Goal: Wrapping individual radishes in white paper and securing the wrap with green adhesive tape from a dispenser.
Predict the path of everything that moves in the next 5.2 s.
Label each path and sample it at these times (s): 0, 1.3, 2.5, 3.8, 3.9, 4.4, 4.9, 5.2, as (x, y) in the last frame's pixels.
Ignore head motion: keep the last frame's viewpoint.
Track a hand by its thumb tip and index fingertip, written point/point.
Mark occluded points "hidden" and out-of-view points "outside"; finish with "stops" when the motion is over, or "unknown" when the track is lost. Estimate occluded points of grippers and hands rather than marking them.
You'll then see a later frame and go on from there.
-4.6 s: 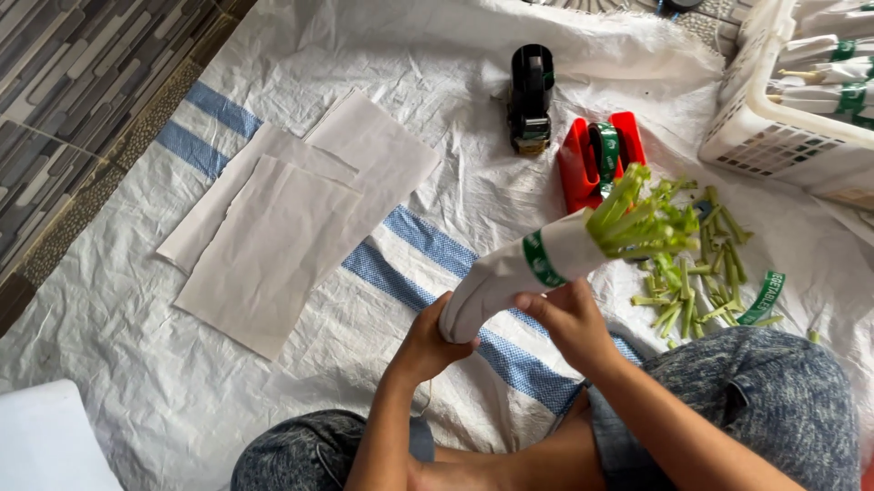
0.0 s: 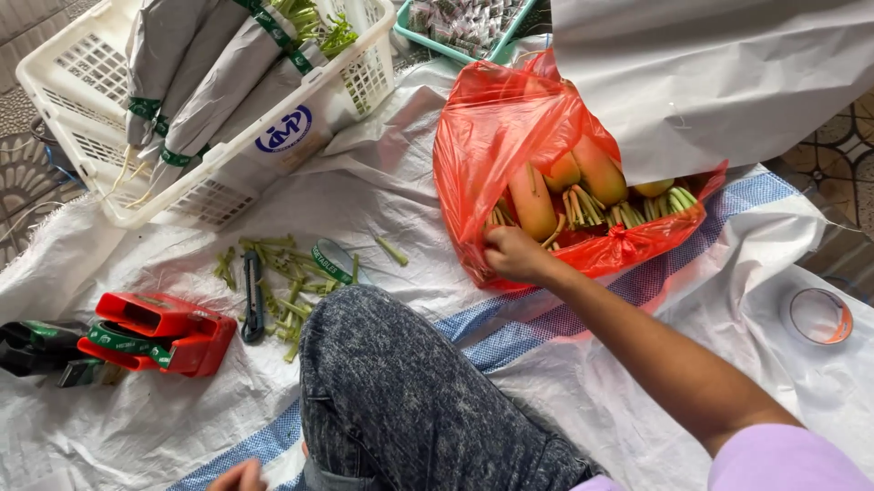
red plastic bag of radishes: (546, 177) (525, 154) (371, 323) stops
left hand: (255, 460)/(254, 457) (519, 282)/(543, 223) (423, 362)/(387, 308) outside outside outside outside outside
right hand: (490, 254)/(480, 263) (487, 184)/(532, 147) unknown

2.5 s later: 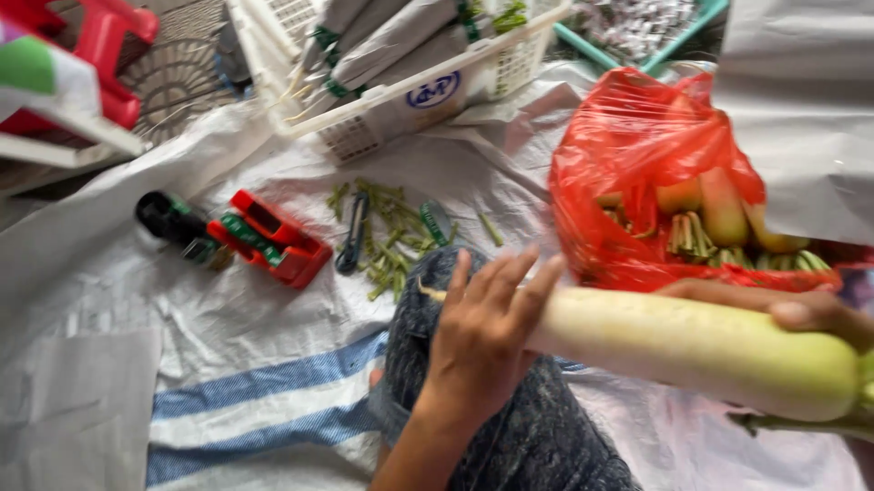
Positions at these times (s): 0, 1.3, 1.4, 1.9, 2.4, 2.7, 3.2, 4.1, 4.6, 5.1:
bare white radish: hidden (292, 363) (304, 369) (306, 374) (309, 373) (271, 364) (288, 304) (295, 312) (282, 357) (304, 354)
green radish stem piece: hidden hidden hidden (188, 329) (165, 341) (197, 321) hidden hidden hidden hidden
left hand: (545, 328)/(553, 263) (222, 377)/(180, 350) (203, 347)/(162, 319) (198, 340)/(211, 335) (179, 332)/(186, 328) (197, 328)/(187, 317) (282, 281)/(221, 274) (238, 284)/(225, 292) (222, 301)/(220, 291) (303, 388)/(285, 356)

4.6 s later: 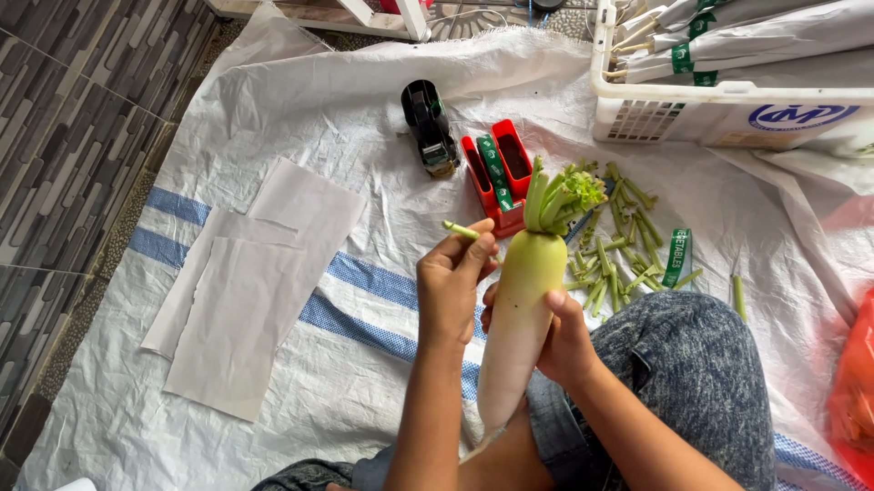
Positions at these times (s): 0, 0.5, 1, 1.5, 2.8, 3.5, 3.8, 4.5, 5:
bare white radish: (519, 321) (535, 328) (494, 318) (517, 317) (498, 336) (493, 340) (490, 337) (497, 332) (443, 318)
white paper sheet: (309, 215) (309, 215) (309, 215) (309, 215) (309, 215) (296, 242) (284, 252) (360, 345) (319, 378)
left hand: (489, 237)/(484, 225) (535, 365)/(501, 313) (518, 421)/(484, 396) (460, 487)/(470, 450) (265, 374)/(267, 377) (287, 337)/(291, 342) (275, 330)/(276, 337) (385, 419)/(392, 413) (291, 412)/(283, 393)
right hand: (557, 292)/(502, 269) (578, 257)/(495, 285) (521, 293)/(472, 278) (523, 310)/(495, 284) (501, 327)/(468, 304) (492, 328)/(464, 306) (489, 327)/(460, 305) (515, 315)/(473, 305) (449, 322)/(456, 302)

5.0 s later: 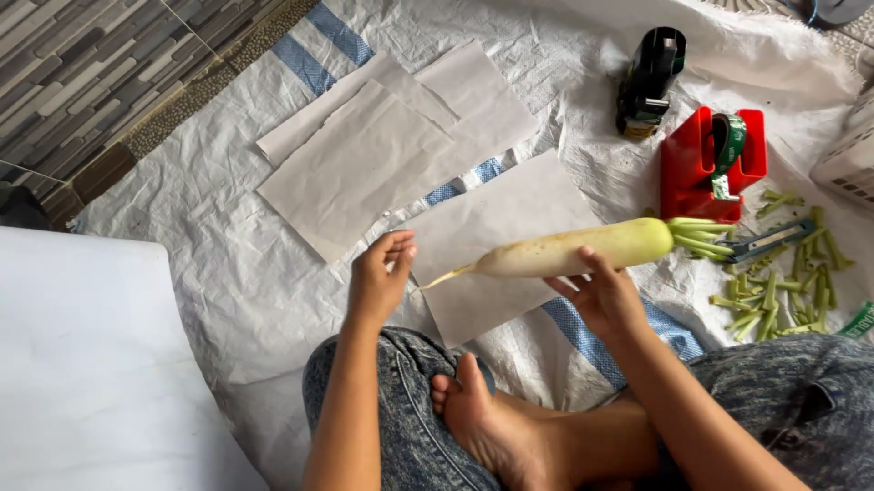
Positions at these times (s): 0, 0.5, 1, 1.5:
bare white radish: (576, 250) (545, 258) (519, 245) (524, 250)
left hand: (419, 253)/(417, 234) (486, 323)/(480, 266) (500, 287)/(483, 245) (505, 284)/(493, 242)
right hand: (588, 254)/(592, 244) (571, 263)/(554, 245) (565, 271)/(578, 263) (565, 273)/(570, 277)

